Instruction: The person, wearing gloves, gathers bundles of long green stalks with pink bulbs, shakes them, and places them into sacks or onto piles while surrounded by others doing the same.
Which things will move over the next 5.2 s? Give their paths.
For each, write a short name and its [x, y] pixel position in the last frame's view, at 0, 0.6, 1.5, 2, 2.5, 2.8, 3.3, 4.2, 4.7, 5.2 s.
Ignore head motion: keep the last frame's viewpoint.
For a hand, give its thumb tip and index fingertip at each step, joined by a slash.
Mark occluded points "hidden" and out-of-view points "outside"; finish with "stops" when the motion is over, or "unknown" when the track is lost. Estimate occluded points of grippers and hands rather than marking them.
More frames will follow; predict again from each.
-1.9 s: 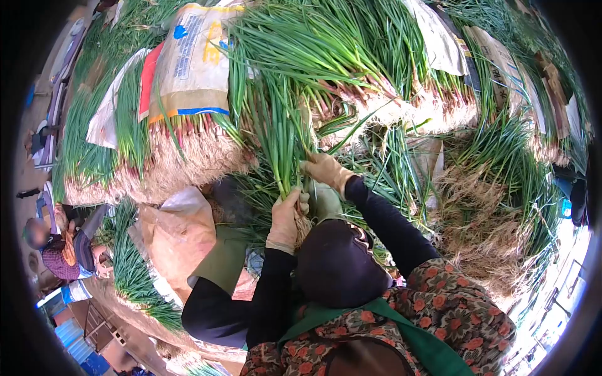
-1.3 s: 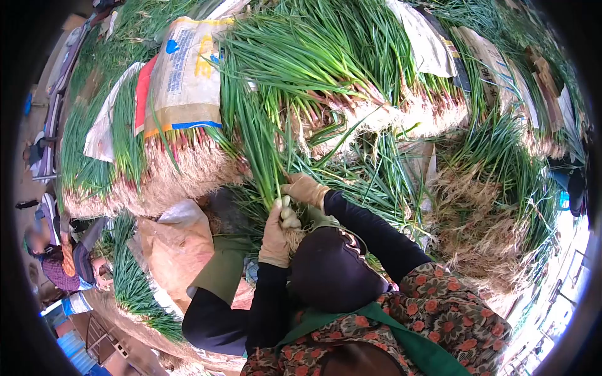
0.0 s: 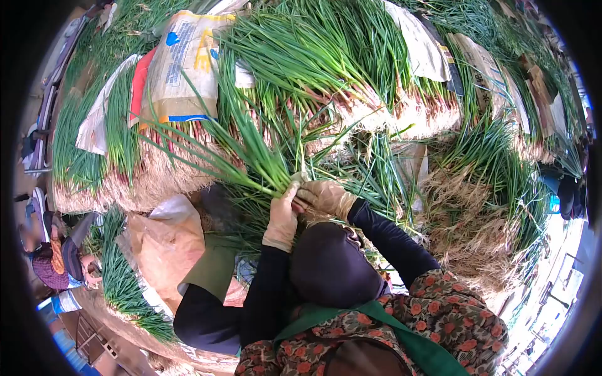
bunch of green stalks with pink bulbs: [266, 167] [270, 165] [238, 157] [268, 146] [270, 152] [260, 157] [258, 160] [256, 139] [259, 147] [240, 153]
single green stalk with roots: hidden hidden hidden [340, 65] [299, 102] [296, 100] [295, 103] hidden hidden hidden
small clump of green stalks: hidden hidden hidden hidden hidden hidden hidden [310, 70] [259, 103] hidden
left hand: [291, 182]/[298, 181] [291, 184]/[296, 186] [264, 169]/[274, 167] [295, 163]/[299, 149] [310, 171]/[312, 177] [291, 176]/[292, 172] [277, 177]/[286, 172] [283, 161]/[291, 154] [283, 168]/[292, 171] [264, 177]/[270, 174]
right hand: [304, 189]/[301, 182] [304, 188]/[303, 182] [446, 116]/[443, 112] [369, 94]/[372, 94] [302, 152]/[303, 151] [313, 150]/[314, 150] [281, 181]/[281, 183] [345, 95]/[348, 85] [284, 141]/[284, 132] [333, 186]/[340, 180]

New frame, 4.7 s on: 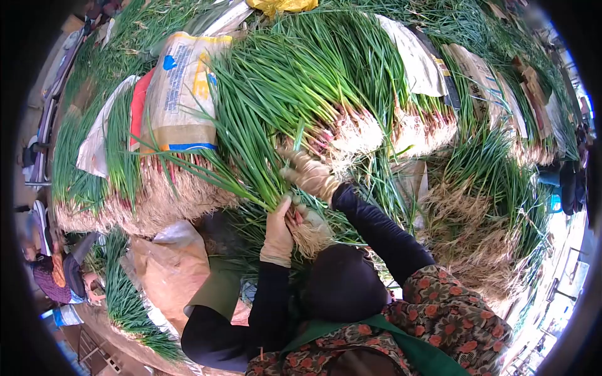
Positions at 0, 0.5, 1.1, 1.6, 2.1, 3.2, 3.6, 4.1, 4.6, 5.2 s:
bunch of green stalks with pink bulbs: [261, 179] [242, 182] [256, 184] [258, 187] [253, 189] [260, 177] [256, 183] [247, 189] [246, 181] [251, 183]
small clump of green stalks: hidden hidden hidden hidden hidden hidden hidden [275, 123] [269, 140] [264, 163]
left hand: [286, 198]/[295, 201] [267, 206]/[272, 202] [278, 202]/[288, 204] [280, 209]/[287, 211] [266, 216]/[277, 219] [283, 195]/[295, 197] [278, 203]/[288, 202] [274, 208]/[280, 205] [271, 195]/[283, 192] [273, 205]/[283, 213]
right hand: [285, 171]/[285, 161] [335, 212]/[342, 204] [306, 215]/[295, 198] [290, 198]/[291, 194] [298, 177]/[298, 184] [293, 180]/[295, 182] [289, 192]/[291, 193] [303, 191]/[309, 190] [306, 170]/[311, 170] [280, 188]/[281, 180]

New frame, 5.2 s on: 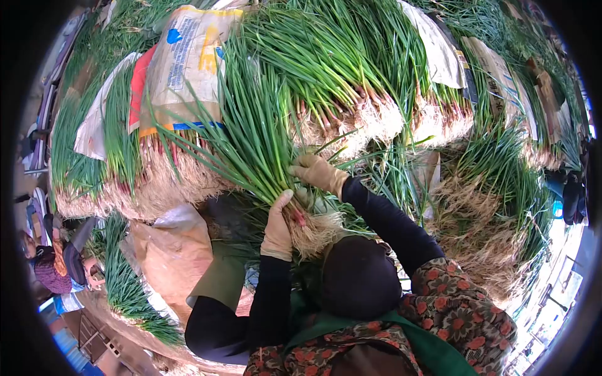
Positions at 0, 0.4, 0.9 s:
right hand: [294, 173]/[294, 164] [376, 215]/[383, 211] [305, 179]/[310, 179]

